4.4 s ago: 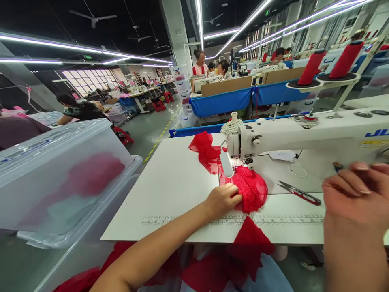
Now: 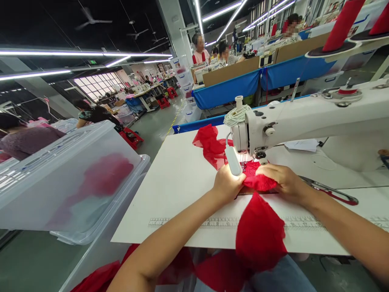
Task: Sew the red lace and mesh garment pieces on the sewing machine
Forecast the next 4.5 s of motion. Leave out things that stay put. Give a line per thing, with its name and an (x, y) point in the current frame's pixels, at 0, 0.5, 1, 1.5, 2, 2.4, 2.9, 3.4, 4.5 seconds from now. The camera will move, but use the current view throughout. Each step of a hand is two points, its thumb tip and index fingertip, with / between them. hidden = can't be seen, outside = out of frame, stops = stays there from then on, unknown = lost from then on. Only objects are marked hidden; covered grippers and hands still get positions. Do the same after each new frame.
red lace and mesh garment pieces: (257, 180) (254, 185) (256, 187) (256, 188) (256, 187) (257, 189) (256, 188) (257, 187) (252, 172)
left hand: (239, 176)/(236, 185) (243, 178)/(242, 184) (240, 180)/(244, 181) (238, 181)/(244, 180) (237, 181)/(243, 180) (239, 182)/(243, 180) (239, 182)/(245, 180) (238, 184)/(245, 177) (244, 173)/(234, 179)
right hand: (262, 175)/(256, 178) (267, 182)/(259, 187) (267, 185)/(254, 184) (269, 184)/(255, 184) (266, 184)/(253, 182) (266, 182)/(254, 183) (266, 181)/(257, 185) (265, 181)/(253, 182) (268, 167)/(260, 165)

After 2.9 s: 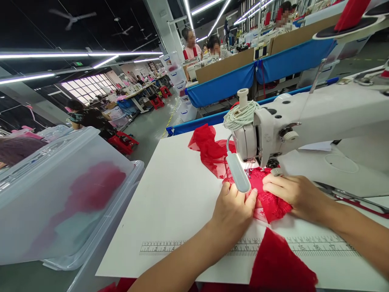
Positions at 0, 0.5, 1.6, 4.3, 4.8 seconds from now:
red lace and mesh garment pieces: (266, 200) (267, 198) (261, 182) (263, 190) (262, 188)
left hand: (246, 195)/(253, 191) (245, 196)/(252, 187) (251, 183)/(240, 192) (276, 230)/(254, 194) (279, 230)/(253, 190)
right hand: (277, 191)/(268, 196) (276, 190)/(262, 191) (280, 175)/(270, 174) unknown

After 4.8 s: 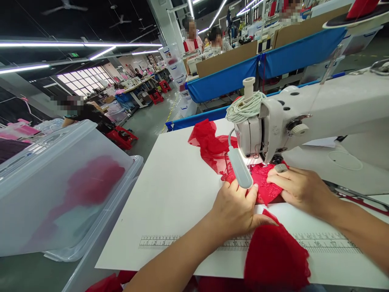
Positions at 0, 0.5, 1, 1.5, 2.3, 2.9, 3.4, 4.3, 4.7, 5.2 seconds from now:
red lace and mesh garment pieces: (263, 185) (263, 184) (261, 182) (260, 184) (258, 184) (259, 182) (259, 182) (258, 192) (259, 195) (260, 197)
left hand: (280, 227)/(254, 186) (277, 227)/(255, 184) (261, 199)/(251, 188) (247, 182)/(253, 189) (248, 186)/(250, 194) (292, 240)/(256, 200) (291, 235)/(255, 195) (285, 222)/(254, 184) (286, 225)/(254, 190) (292, 227)/(258, 194)
right hand: (287, 183)/(271, 186) (285, 183)/(268, 183) (272, 180)/(263, 176) (262, 186)/(260, 187) (274, 182)/(264, 186) (270, 185)/(270, 193) (274, 182)/(271, 191) (274, 178)/(265, 180) (270, 185)/(259, 187) (271, 185)/(260, 188)

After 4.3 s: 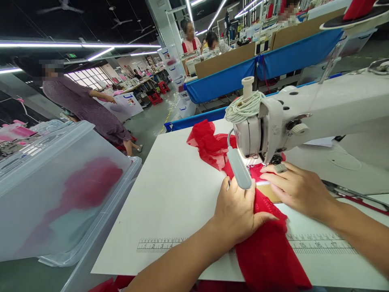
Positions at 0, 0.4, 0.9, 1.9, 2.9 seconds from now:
left hand: (285, 223)/(253, 185) (286, 226)/(254, 190) (292, 228)/(257, 195) (285, 217)/(256, 183) (254, 202)/(251, 188)
right hand: (274, 178)/(265, 181) (270, 186)/(259, 187) (270, 186)/(260, 189) (268, 183)/(261, 187) (270, 180)/(256, 181)

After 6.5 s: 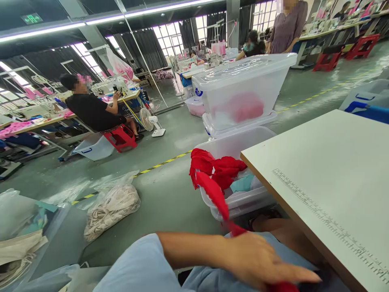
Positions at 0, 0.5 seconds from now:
red lace and mesh garment pieces: (234, 227) (233, 185)
left hand: (278, 277)/(301, 275) (180, 120)/(181, 127)

